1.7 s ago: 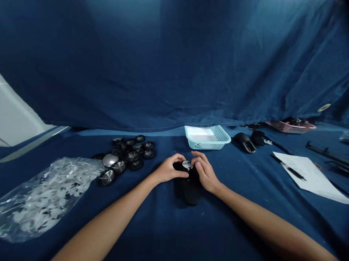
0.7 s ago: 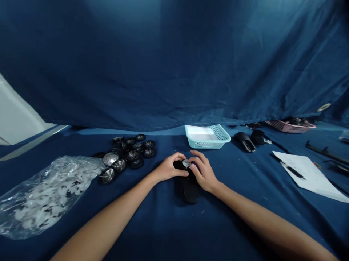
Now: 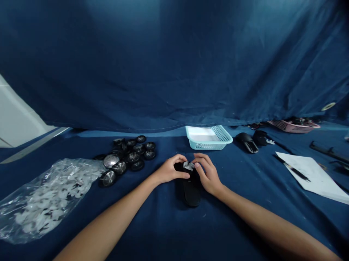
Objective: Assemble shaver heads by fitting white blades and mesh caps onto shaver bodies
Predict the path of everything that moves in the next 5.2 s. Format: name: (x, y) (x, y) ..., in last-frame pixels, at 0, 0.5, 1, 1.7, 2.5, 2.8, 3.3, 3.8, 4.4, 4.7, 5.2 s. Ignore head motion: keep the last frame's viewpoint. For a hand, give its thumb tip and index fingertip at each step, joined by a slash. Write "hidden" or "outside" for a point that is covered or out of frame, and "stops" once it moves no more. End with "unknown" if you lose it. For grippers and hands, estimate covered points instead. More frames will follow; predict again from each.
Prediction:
black and grey shaver body: (190, 189) (191, 190) (191, 189) (191, 189) (185, 189) (184, 190) (184, 190) (182, 191) (183, 192) (181, 192) (194, 182)
round metal mesh cap: (179, 167) (179, 167) (179, 167) (179, 167) (176, 166) (172, 166) (177, 156) (189, 167) (182, 167) (179, 166) (182, 163)
left hand: (190, 178)/(188, 162) (190, 178)/(188, 162) (190, 178)/(188, 162) (190, 178)/(188, 161) (182, 179)/(185, 158) (171, 175)/(180, 162) (179, 165)/(182, 149) (189, 176)/(187, 167) (187, 177)/(188, 164) (184, 177)/(187, 162) (187, 176)/(187, 157)
right hand: (197, 165)/(192, 164) (198, 165)/(192, 164) (197, 166)/(192, 166) (198, 166)/(192, 168) (197, 165)/(192, 163) (189, 175)/(190, 154) (190, 182)/(188, 155) (188, 181)/(190, 153) (186, 179)/(186, 156) (186, 176)/(188, 157) (194, 162)/(183, 174)

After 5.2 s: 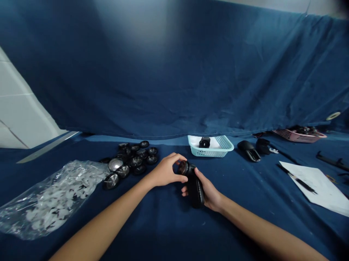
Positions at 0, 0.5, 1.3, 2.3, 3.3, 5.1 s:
black and grey shaver body: (195, 188) (196, 179) (198, 185) (199, 185) (199, 184) (213, 206)
round metal mesh cap: (183, 168) (181, 169) (188, 166) (188, 168) (189, 167) (194, 190)
left hand: (188, 181)/(188, 163) (193, 178)/(186, 171) (194, 170)/(195, 157) (190, 182)/(185, 155) (195, 175)/(192, 152) (209, 217)/(202, 182)
right hand: (195, 169)/(184, 180) (195, 181)/(197, 164) (200, 171)/(194, 164) (201, 170)/(195, 164) (201, 169)/(196, 164) (195, 181)/(190, 206)

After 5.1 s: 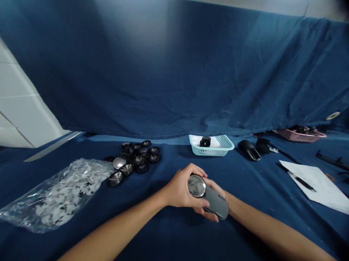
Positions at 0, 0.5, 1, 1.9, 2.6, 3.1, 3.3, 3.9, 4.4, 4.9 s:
black and grey shaver body: (214, 202) hidden hidden (187, 188) (186, 185) (190, 178) (189, 178) (187, 183) (196, 193) (195, 193)
round metal mesh cap: (196, 186) (204, 196) (198, 183) (184, 163) (180, 163) (178, 165) (177, 164) (180, 161) (195, 173) (194, 172)
left hand: (211, 211)/(204, 179) (214, 219)/(213, 187) (205, 213)/(212, 179) (182, 172)/(190, 157) (179, 170)/(188, 155) (177, 170)/(183, 158) (177, 171)/(183, 157) (185, 169)/(183, 159) (193, 182)/(197, 166) (189, 179)/(196, 173)

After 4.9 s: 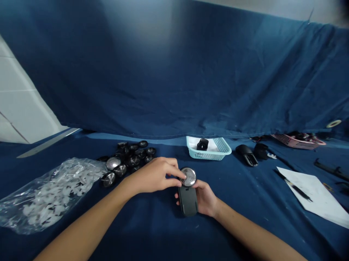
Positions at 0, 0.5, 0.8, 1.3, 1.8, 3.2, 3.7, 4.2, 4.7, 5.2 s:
black and grey shaver body: (188, 199) (188, 198) (187, 199) (187, 198) (187, 199) (186, 199) (186, 199) (186, 196) (185, 201) (181, 192)
round metal mesh cap: (188, 177) (187, 177) (186, 178) (185, 178) (185, 177) (183, 178) (183, 178) (183, 177) (179, 175) (170, 170)
right hand: (191, 186)/(179, 187) (189, 187)/(179, 187) (188, 187)/(176, 185) (187, 187)/(177, 184) (187, 186)/(176, 186) (187, 188)/(176, 180) (187, 189)/(177, 181) (185, 187)/(176, 182) (182, 186)/(176, 183) (188, 174)/(174, 180)

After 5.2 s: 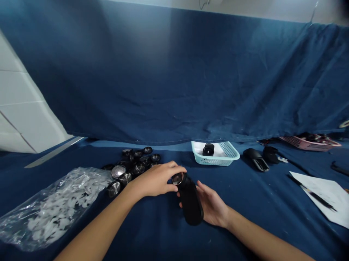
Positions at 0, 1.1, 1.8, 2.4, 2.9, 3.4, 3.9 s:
black and grey shaver body: (190, 202) (189, 205) (191, 205) (188, 205) (195, 204) (203, 206) (202, 213)
round metal mesh cap: (178, 178) (177, 181) (177, 180) (177, 179) (180, 180) (186, 185) (183, 189)
left hand: (176, 190)/(188, 174) (173, 194)/(184, 173) (181, 194)/(182, 177) (184, 192)/(181, 176) (190, 184)/(180, 178) (196, 186)/(184, 176) (193, 192)/(181, 183)
right hand: (197, 182)/(182, 188) (195, 195)/(183, 183) (197, 196)/(184, 183) (195, 198)/(185, 183) (198, 191)/(184, 191) (198, 189)/(189, 199) (197, 192)/(186, 206)

